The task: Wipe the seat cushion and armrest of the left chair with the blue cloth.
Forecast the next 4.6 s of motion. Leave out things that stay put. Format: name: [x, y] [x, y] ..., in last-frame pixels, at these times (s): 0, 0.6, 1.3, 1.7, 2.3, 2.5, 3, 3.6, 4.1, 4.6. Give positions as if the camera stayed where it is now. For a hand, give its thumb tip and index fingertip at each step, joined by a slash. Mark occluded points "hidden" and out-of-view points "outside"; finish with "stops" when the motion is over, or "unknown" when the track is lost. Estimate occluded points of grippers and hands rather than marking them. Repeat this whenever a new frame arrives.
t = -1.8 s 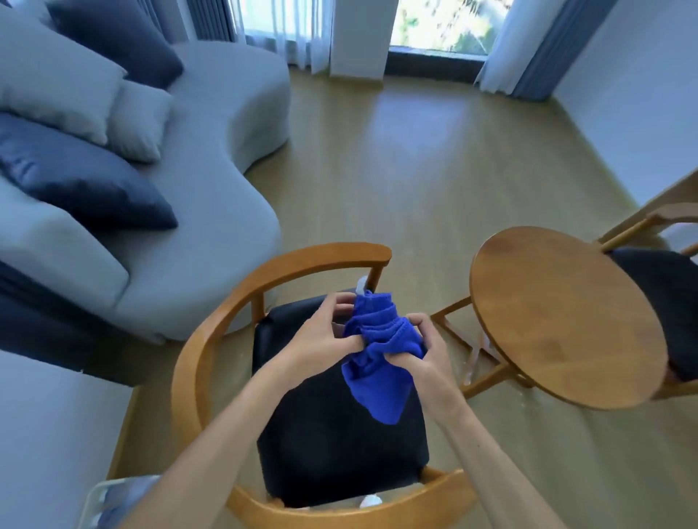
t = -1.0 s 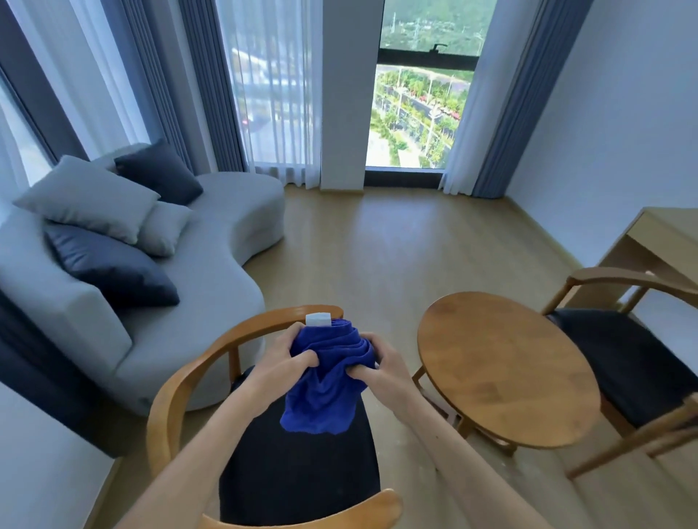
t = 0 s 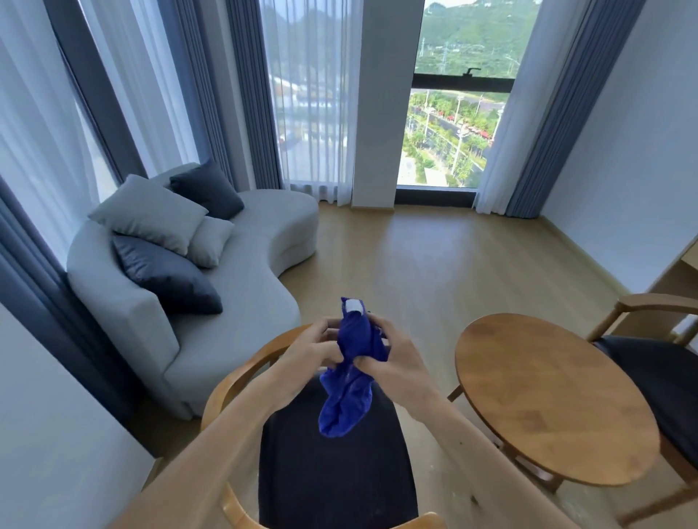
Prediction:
blue cloth: [353, 365] [344, 347] [326, 341] [357, 333] [322, 364] [317, 385] [336, 370] [347, 381] [334, 400] [344, 408]
left hand: [348, 356]/[357, 330] [333, 305]/[344, 291] [339, 284]/[358, 271] [338, 351]/[338, 322] [334, 303]/[354, 314] [315, 313]/[334, 323] [276, 322]/[287, 330] [315, 354]/[304, 353] [316, 378]/[316, 379] [294, 365]/[301, 371]
right hand: [354, 356]/[357, 316] [366, 348]/[364, 304] [346, 318]/[350, 247] [361, 278]/[367, 262] [376, 371]/[363, 319] [362, 372]/[357, 370] [386, 331]/[380, 340] [377, 345]/[361, 344] [362, 380]/[351, 376] [360, 381]/[354, 384]

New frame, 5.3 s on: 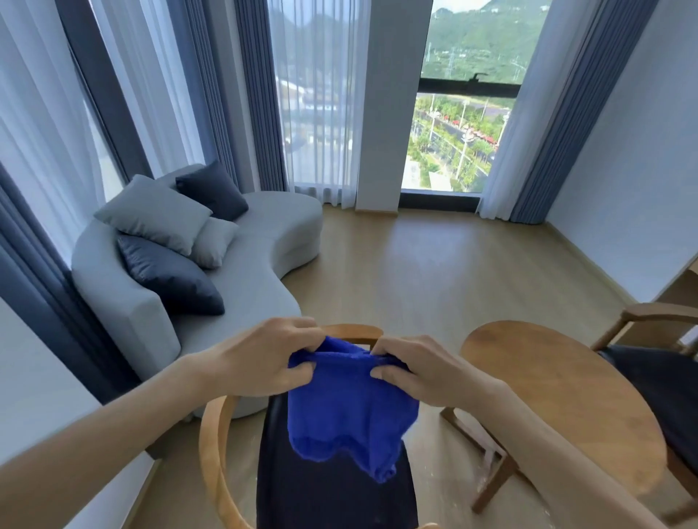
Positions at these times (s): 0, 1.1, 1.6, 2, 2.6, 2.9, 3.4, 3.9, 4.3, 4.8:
blue cloth: [351, 406] [346, 354] [353, 323] [358, 343] [356, 419] [331, 436] [343, 409] [328, 429] [329, 433] [368, 404]
left hand: [316, 363]/[303, 364] [345, 318]/[325, 309] [339, 301]/[352, 299] [370, 317]/[366, 289] [336, 367]/[327, 367] [291, 390]/[291, 383] [275, 418]/[278, 417] [288, 445]/[284, 423] [302, 446]/[296, 435] [304, 437]/[298, 428]
right hand: [370, 361]/[372, 364] [365, 297]/[365, 301] [344, 327]/[350, 288] [361, 309]/[370, 267] [344, 418]/[343, 381] [317, 432]/[320, 404] [331, 413]/[341, 386] [310, 434]/[320, 414] [323, 435]/[319, 420] [362, 400]/[362, 388]

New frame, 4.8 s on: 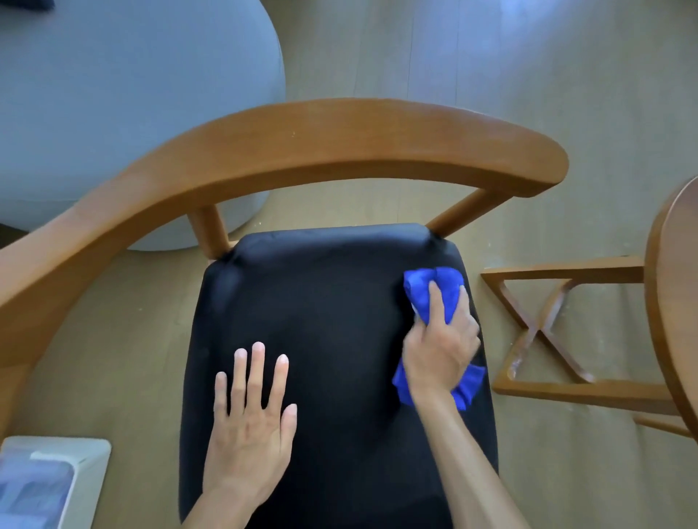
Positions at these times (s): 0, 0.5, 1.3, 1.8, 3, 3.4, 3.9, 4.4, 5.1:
blue cloth: [437, 327] [390, 267] [429, 275] [268, 362] [298, 491] [310, 432] [216, 413] [373, 356] [350, 408]
left hand: [289, 397]/[274, 358] [290, 397]/[273, 359] [290, 398]/[273, 360] [256, 435]/[229, 397] [204, 425]/[230, 384] [223, 445]/[236, 390] outside/[305, 497] [262, 459]/[269, 416] [371, 412]/[363, 374]
right hand: [423, 314]/[427, 286] [392, 263]/[371, 241] [426, 271]/[417, 243] [278, 361]/[249, 349] [302, 498]/[267, 494] [320, 416]/[277, 425] [213, 441]/[181, 454] [364, 362]/[356, 324] [417, 385]/[421, 352]

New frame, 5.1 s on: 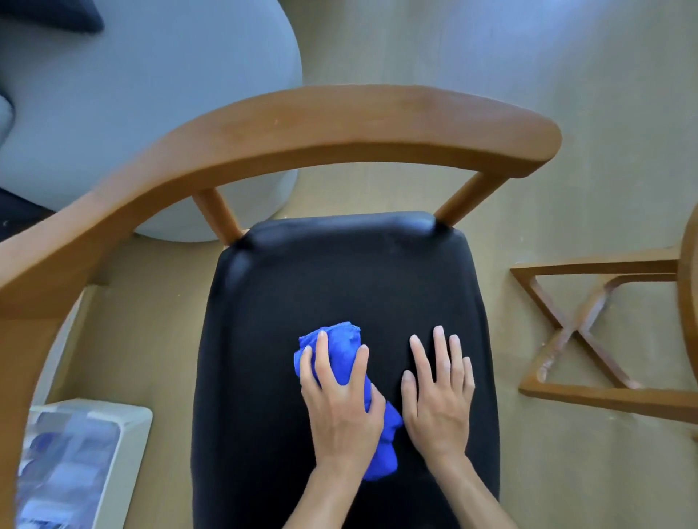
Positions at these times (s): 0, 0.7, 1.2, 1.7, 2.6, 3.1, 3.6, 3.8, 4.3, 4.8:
blue cloth: [347, 387] [398, 284] [267, 251] [420, 250] [372, 363] [393, 311] [468, 277] [489, 407] [456, 318] [478, 349]
left hand: [367, 393]/[361, 356] [413, 299]/[430, 262] [272, 232]/[271, 207] [428, 267]/[441, 240] [405, 368]/[406, 341] [329, 339]/[298, 281] [329, 341]/[299, 283] [329, 341]/[299, 283] [330, 340]/[301, 282] [317, 363]/[296, 297]
right hand: [415, 370]/[421, 339] [416, 371]/[428, 338] [410, 374]/[423, 337] [410, 375]/[423, 337] [449, 360]/[444, 324] [392, 316]/[374, 281] [467, 270]/[469, 236] [490, 383]/[507, 357] [446, 317]/[449, 286] [483, 347]/[455, 320]

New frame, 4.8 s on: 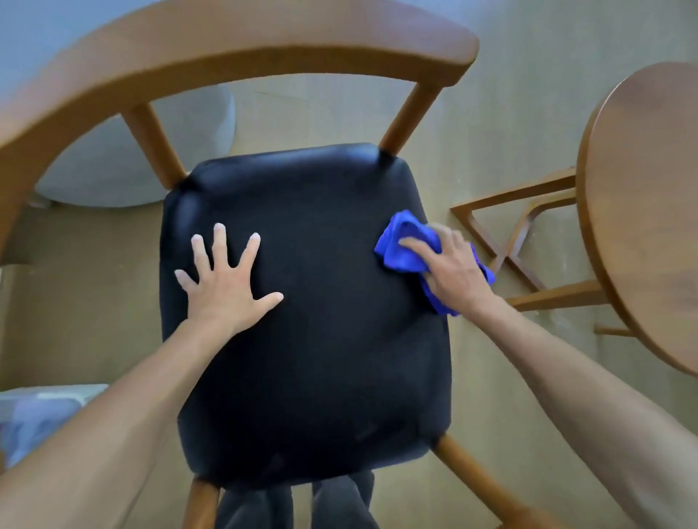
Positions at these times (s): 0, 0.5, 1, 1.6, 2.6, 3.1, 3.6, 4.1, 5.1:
blue cloth: [425, 259] [300, 417] [430, 399] [489, 414] outside outside outside outside outside
left hand: [282, 292]/[253, 231] [219, 327]/[234, 284] [289, 353]/[238, 299] [289, 373]/[270, 322] outside outside outside outside outside
right hand: [429, 257]/[404, 235] [301, 431]/[265, 447] [448, 421]/[441, 435] [504, 423]/[474, 425] outside outside outside outside outside

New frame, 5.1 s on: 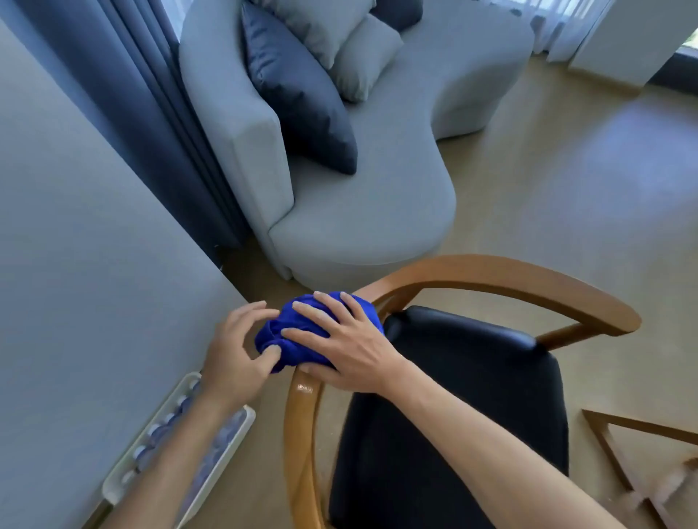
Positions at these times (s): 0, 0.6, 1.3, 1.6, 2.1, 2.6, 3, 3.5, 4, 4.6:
blue cloth: [316, 329] [453, 268] [407, 276] [575, 292] [386, 274] [600, 337] [370, 335] [354, 354] [328, 429] outside
left hand: [276, 343]/[277, 313] [373, 304]/[359, 273] [377, 300]/[367, 273] [375, 298]/[364, 271] [363, 293]/[360, 296] [379, 295]/[368, 279] [364, 283]/[369, 276] [356, 284]/[365, 292] [362, 318]/[368, 298] [360, 498]/[345, 464]
right hand: [302, 361]/[289, 326] [450, 281]/[456, 260] [392, 279]/[396, 259] [567, 287]/[584, 274] [376, 284]/[381, 262] [628, 333]/[634, 345] [363, 327]/[371, 322] [346, 345]/[359, 326] [324, 412]/[329, 386] outside

